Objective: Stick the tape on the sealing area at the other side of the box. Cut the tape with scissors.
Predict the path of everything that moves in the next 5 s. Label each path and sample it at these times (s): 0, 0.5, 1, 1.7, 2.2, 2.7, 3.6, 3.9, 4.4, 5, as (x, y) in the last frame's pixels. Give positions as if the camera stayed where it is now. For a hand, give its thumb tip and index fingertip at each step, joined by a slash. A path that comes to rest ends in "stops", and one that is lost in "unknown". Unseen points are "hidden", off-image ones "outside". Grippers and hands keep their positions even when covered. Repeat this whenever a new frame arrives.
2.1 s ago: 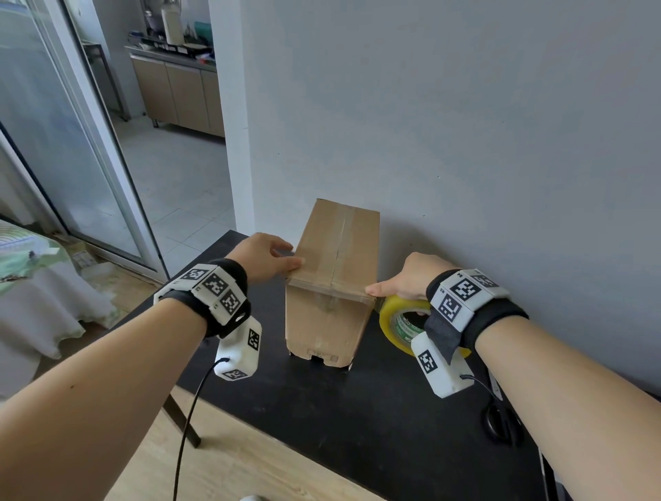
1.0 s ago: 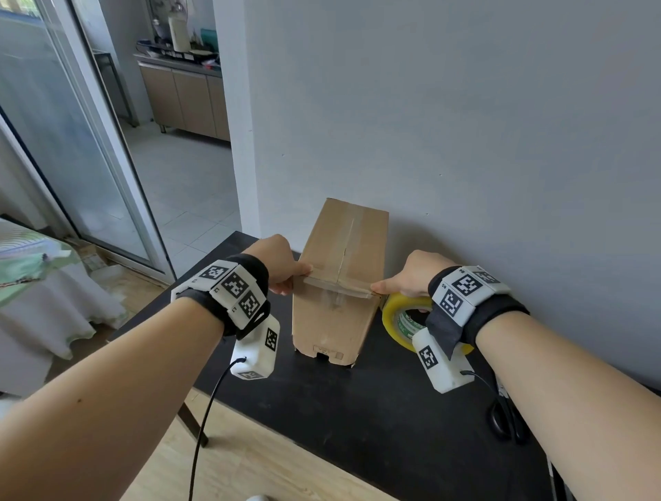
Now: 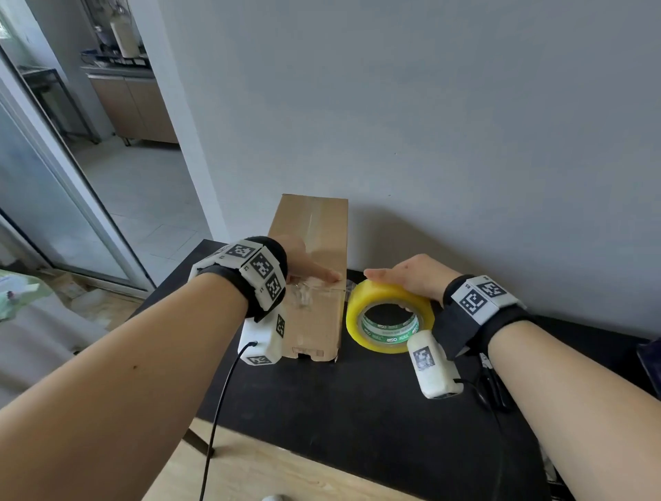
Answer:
yellow roll of packing tape: (389, 316) (393, 327) (385, 328) (383, 322) (382, 324) (402, 307) (405, 282) (401, 280) (402, 281) (396, 279)
black-handled scissors: (490, 379) (490, 379) (490, 379) (490, 379) (490, 379) (490, 379) (490, 379) (493, 368) (488, 376) (462, 368)
left hand: (340, 277)/(299, 277) (351, 277)/(307, 273) (356, 286)/(328, 282) (355, 286)/(332, 275) (352, 282)/(330, 276) (363, 248)/(337, 254) (398, 269)/(383, 265) (391, 267)/(377, 264) (392, 266)/(379, 265) (388, 264)/(374, 263)
right hand: (364, 269)/(389, 296) (361, 286)/(380, 301) (358, 290)/(374, 306) (367, 312)/(372, 299) (397, 330)/(394, 295) (410, 303)/(397, 271) (478, 317)/(470, 310) (493, 378)/(498, 378) (486, 394)/(494, 395) (459, 391)/(476, 398)

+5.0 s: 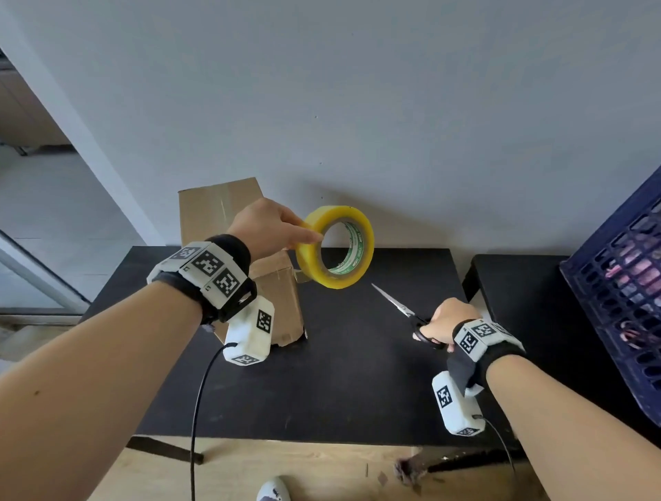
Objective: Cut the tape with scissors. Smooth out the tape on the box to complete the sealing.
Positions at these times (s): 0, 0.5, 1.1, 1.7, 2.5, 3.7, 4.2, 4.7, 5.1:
yellow roll of packing tape: (335, 247) (334, 248) (331, 247) (329, 247) (392, 272) (380, 326) stops
black-handled scissors: (414, 318) (440, 302) (349, 325) (330, 307) (454, 289) (423, 339) stops
left hand: (324, 233)/(311, 235) (325, 232)/(309, 235) (321, 229)/(306, 232) (320, 230)/(306, 234) (384, 254)/(365, 264) (347, 238)/(353, 234) (190, 238)/(181, 215) (197, 278)/(187, 244) (225, 286)/(212, 262)
right hand: (415, 339)/(431, 342) (412, 297)/(454, 314) (337, 304)/(374, 347) (323, 294)/(357, 327) (452, 310)/(461, 324) (402, 267)/(399, 276) (295, 253)/(288, 257) (229, 272)/(240, 248) (225, 291)/(240, 261)

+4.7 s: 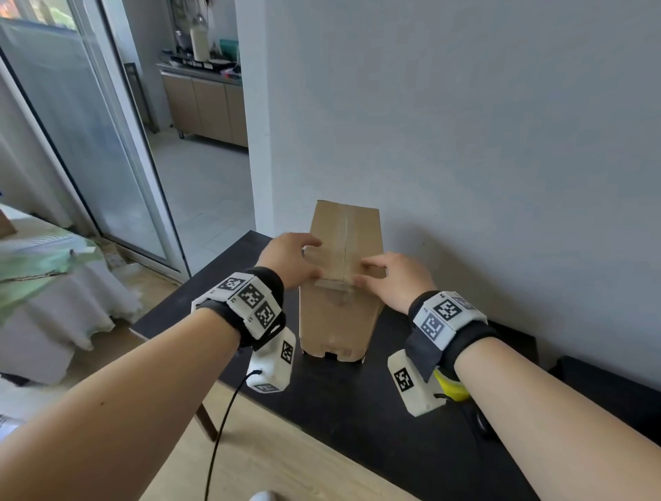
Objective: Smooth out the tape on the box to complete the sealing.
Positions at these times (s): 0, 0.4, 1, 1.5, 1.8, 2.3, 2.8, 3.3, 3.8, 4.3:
left hand: (321, 271)/(320, 243) (342, 285)/(335, 263) (316, 294)/(335, 262) (308, 288)/(330, 265) (292, 267)/(328, 262) (303, 290)/(331, 260) (338, 286)/(334, 262) (341, 307)/(358, 249) (362, 295)/(362, 249) (361, 295)/(360, 253)
right hand: (350, 275)/(359, 260) (342, 289)/(355, 271) (370, 298)/(357, 269) (344, 292)/(356, 275) (346, 289)/(357, 274) (350, 289)/(357, 276) (344, 280)/(362, 279) (398, 307)/(378, 261) (382, 306)/(374, 262) (369, 305)/(374, 270)

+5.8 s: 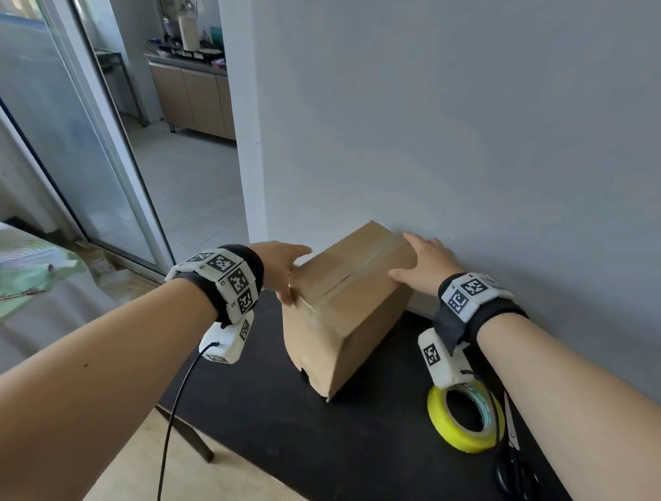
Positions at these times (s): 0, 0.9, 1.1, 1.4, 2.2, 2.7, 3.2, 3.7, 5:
brown cardboard box: (346, 305) (350, 299) (359, 305) stops
yellow roll of packing tape: (466, 415) (466, 415) (466, 415) (466, 415) (466, 415) (459, 410) (493, 396) (564, 284) (426, 218)
left hand: (291, 303)/(308, 251) (298, 257)/(275, 277) (305, 255)/(297, 260) (335, 265)/(335, 235) (514, 336)/(522, 331) (459, 395)/(439, 361) (478, 386)/(468, 383) (536, 300)/(541, 299) (403, 180)/(423, 170)
right hand: (389, 271)/(406, 234) (398, 275)/(410, 251) (405, 281)/(430, 291) (393, 297)/(413, 321) (541, 397)/(534, 403) (525, 438)/(520, 443) (555, 408)/(546, 401) (628, 294)/(620, 289) (460, 230)/(438, 201)

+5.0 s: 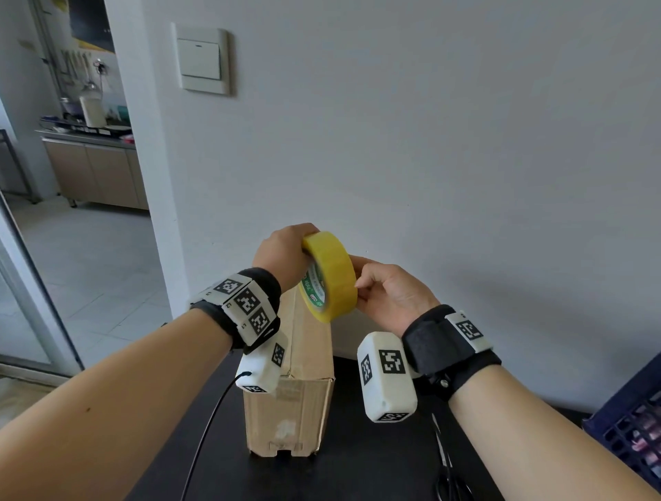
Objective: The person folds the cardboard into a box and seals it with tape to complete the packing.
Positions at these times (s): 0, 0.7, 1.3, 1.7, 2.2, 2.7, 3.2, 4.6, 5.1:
yellow roll of packing tape: (327, 276) (291, 268) (285, 269) (276, 263) (277, 257) (279, 265) (278, 275) (265, 267) (260, 279)
left hand: (306, 247)/(321, 237) (278, 242)/(296, 234) (284, 246)/(285, 247) (280, 240)/(284, 238) (276, 236)/(285, 235) (276, 241)/(288, 240) (285, 255)/(275, 247) (272, 254)/(255, 255) (273, 256)/(260, 251)
right hand: (352, 282)/(332, 262) (316, 270)/(301, 256) (317, 279)/(297, 257) (300, 254)/(299, 250) (305, 263)/(292, 248) (299, 264)/(295, 256) (324, 273)/(316, 260) (301, 255)/(292, 244) (302, 266)/(294, 267)

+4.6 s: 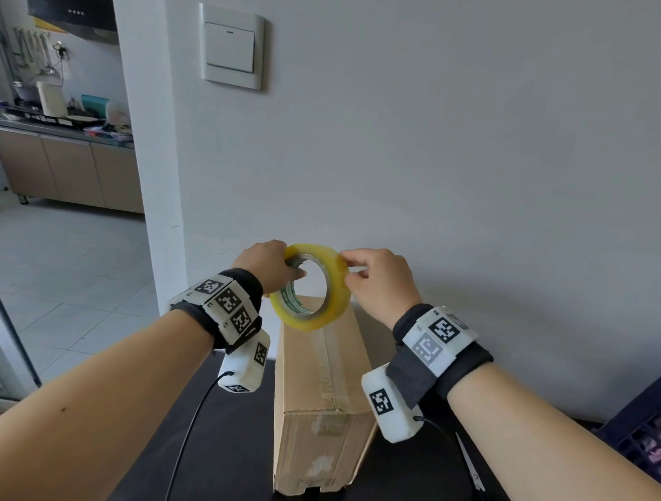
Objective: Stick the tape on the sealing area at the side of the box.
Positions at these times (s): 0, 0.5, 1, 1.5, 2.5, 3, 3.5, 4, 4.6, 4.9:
yellow roll of packing tape: (310, 286) (307, 301) (303, 304) (305, 306) (317, 267) (343, 276) (370, 290) (403, 316) (434, 368) (458, 418)
left hand: (304, 269)/(285, 270) (307, 271)/(291, 265) (305, 272)/(290, 268) (304, 281)/(289, 280) (314, 260)/(306, 266) (310, 254)/(309, 237) (342, 241)/(341, 249) (317, 257)/(317, 271) (271, 339)/(254, 353) (281, 380)/(263, 397)
right hand: (349, 273)/(335, 260) (352, 285)/(343, 287) (346, 292)/(330, 267) (341, 292)/(331, 273) (337, 230)/(342, 221) (341, 276)/(357, 213) (364, 290)/(381, 219) (404, 257)/(385, 269) (390, 329)/(388, 327) (405, 384)/(410, 382)

